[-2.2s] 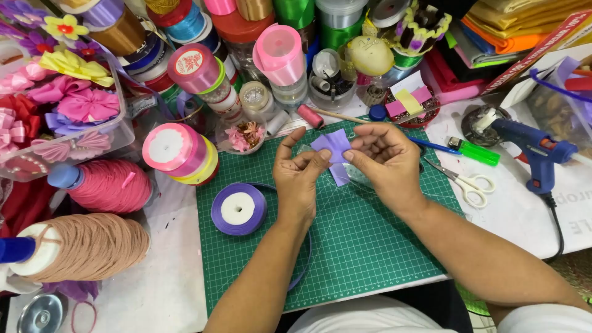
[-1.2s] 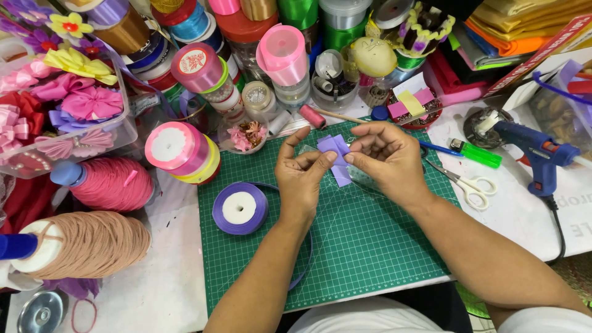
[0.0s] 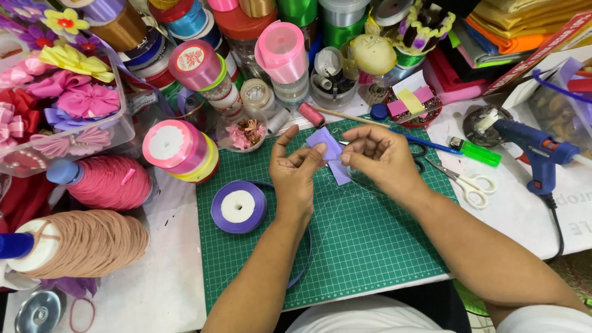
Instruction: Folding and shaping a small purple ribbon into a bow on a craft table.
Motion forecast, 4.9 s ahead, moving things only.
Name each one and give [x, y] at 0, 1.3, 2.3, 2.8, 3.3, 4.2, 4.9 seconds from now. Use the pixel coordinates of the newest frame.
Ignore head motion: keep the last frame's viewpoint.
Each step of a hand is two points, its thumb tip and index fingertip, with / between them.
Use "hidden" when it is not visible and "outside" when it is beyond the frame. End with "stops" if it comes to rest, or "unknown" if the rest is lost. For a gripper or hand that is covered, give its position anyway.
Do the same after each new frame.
folded purple ribbon piece: [325, 144] [329, 147] [339, 155] [339, 155] [341, 156] [333, 152] [341, 157]
left hand: [324, 145]/[298, 129] [331, 149]/[300, 128] [340, 155]/[304, 130] [338, 155]/[305, 129] [339, 157]/[307, 130] [333, 154]/[301, 126] [339, 158]/[308, 126]
right hand: [343, 159]/[345, 135] [343, 156]/[344, 133] [349, 142]/[355, 144] [353, 146]/[352, 148] [354, 147]/[351, 149] [367, 138]/[364, 136] [361, 150]/[351, 149]

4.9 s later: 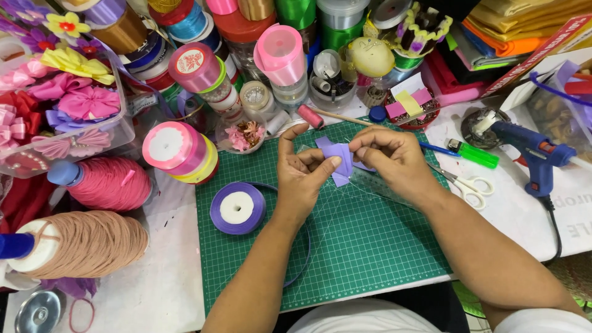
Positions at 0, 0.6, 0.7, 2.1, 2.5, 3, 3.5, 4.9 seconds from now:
folded purple ribbon piece: [339, 158] [342, 161] [343, 162] [323, 149] [323, 148] [338, 158] [340, 159] [346, 168]
left hand: [337, 160]/[306, 127] [344, 165]/[313, 131] [344, 165]/[315, 132] [321, 149]/[289, 132] [324, 150]/[289, 131] [341, 160]/[306, 131] [343, 161]/[311, 127] [348, 167]/[320, 128]
right hand: [359, 152]/[349, 150] [348, 155]/[350, 158] [349, 157]/[349, 161] [339, 166]/[339, 166] [340, 165]/[341, 166] [346, 154]/[346, 155] stops

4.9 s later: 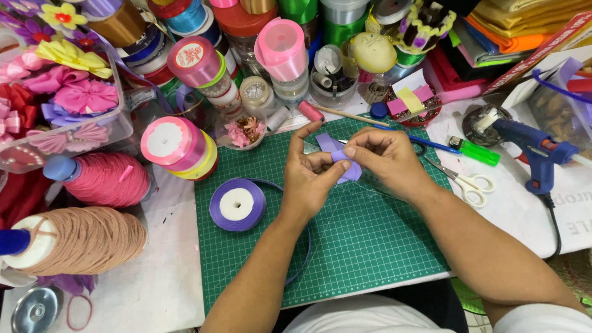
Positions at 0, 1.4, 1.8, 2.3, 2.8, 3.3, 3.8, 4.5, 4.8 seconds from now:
folded purple ribbon piece: [347, 165] [343, 162] [343, 161] [338, 161] [328, 166] [337, 163] stops
sewing needle with thread: hidden hidden hidden [343, 142] [347, 142] [352, 160] stops
left hand: [350, 163]/[321, 123] [347, 159]/[314, 122] [348, 160]/[312, 118] [342, 155]/[305, 115] [328, 158]/[310, 117] [339, 158]/[310, 115] [340, 161]/[308, 117] [340, 160]/[309, 116] [339, 160]/[305, 109]
right hand: [345, 149]/[345, 152] [345, 151]/[345, 154] [346, 149]/[345, 153] [349, 147]/[345, 152] [355, 149]/[349, 142] [354, 164]/[344, 158] [360, 165]/[346, 157] stops

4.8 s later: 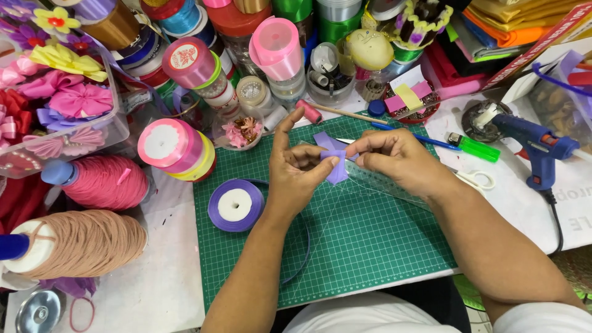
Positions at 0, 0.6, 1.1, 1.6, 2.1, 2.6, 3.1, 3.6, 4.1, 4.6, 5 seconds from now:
left hand: [335, 159]/[300, 109] [336, 159]/[300, 109] [338, 161]/[304, 112] [334, 159]/[303, 114] [337, 161]/[305, 113] [335, 159]/[305, 116] [336, 157]/[314, 124] [333, 154]/[315, 130] [333, 154]/[313, 130] [332, 156]/[301, 119] [333, 155]/[304, 118]
right hand: [357, 164]/[342, 158] [355, 164]/[341, 159] [352, 164]/[341, 159] [353, 164]/[342, 162] [351, 165]/[342, 161] [352, 162]/[343, 157] [350, 163]/[341, 156] [346, 161]/[338, 153] [344, 161]/[338, 153] [345, 160]/[337, 155] [349, 163]/[338, 159]

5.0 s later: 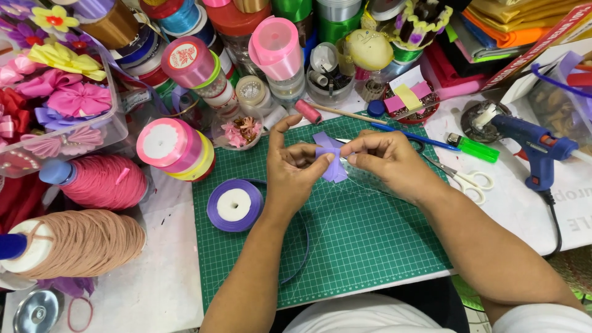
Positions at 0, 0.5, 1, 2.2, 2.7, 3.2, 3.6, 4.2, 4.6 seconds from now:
left hand: [333, 155]/[303, 118] [332, 155]/[301, 119] [331, 156]/[302, 118] [333, 156]/[303, 118] [332, 155]/[303, 118] [333, 156]/[313, 133] [331, 155]/[302, 123] [334, 157]/[332, 155] [337, 160]/[336, 152]

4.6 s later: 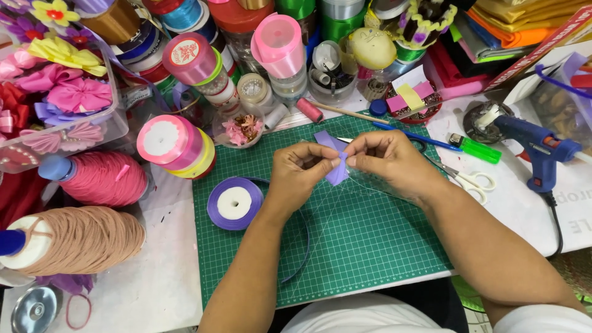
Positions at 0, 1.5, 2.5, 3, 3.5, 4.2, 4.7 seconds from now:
folded purple ribbon piece: [338, 168] [339, 175] [340, 170] [337, 157] [334, 157] [336, 165] [331, 156]
left hand: [339, 159]/[338, 151] [343, 168]/[340, 157] [343, 165]/[340, 152] [339, 155]/[326, 133] [335, 154]/[309, 130] [338, 157]/[304, 127] [332, 152]/[305, 119]
right hand: [344, 166]/[340, 161] [348, 169]/[342, 166] [347, 167]/[344, 162] [348, 162]/[340, 153] [346, 159]/[340, 153] [344, 163]/[339, 156] [341, 156]/[339, 144]

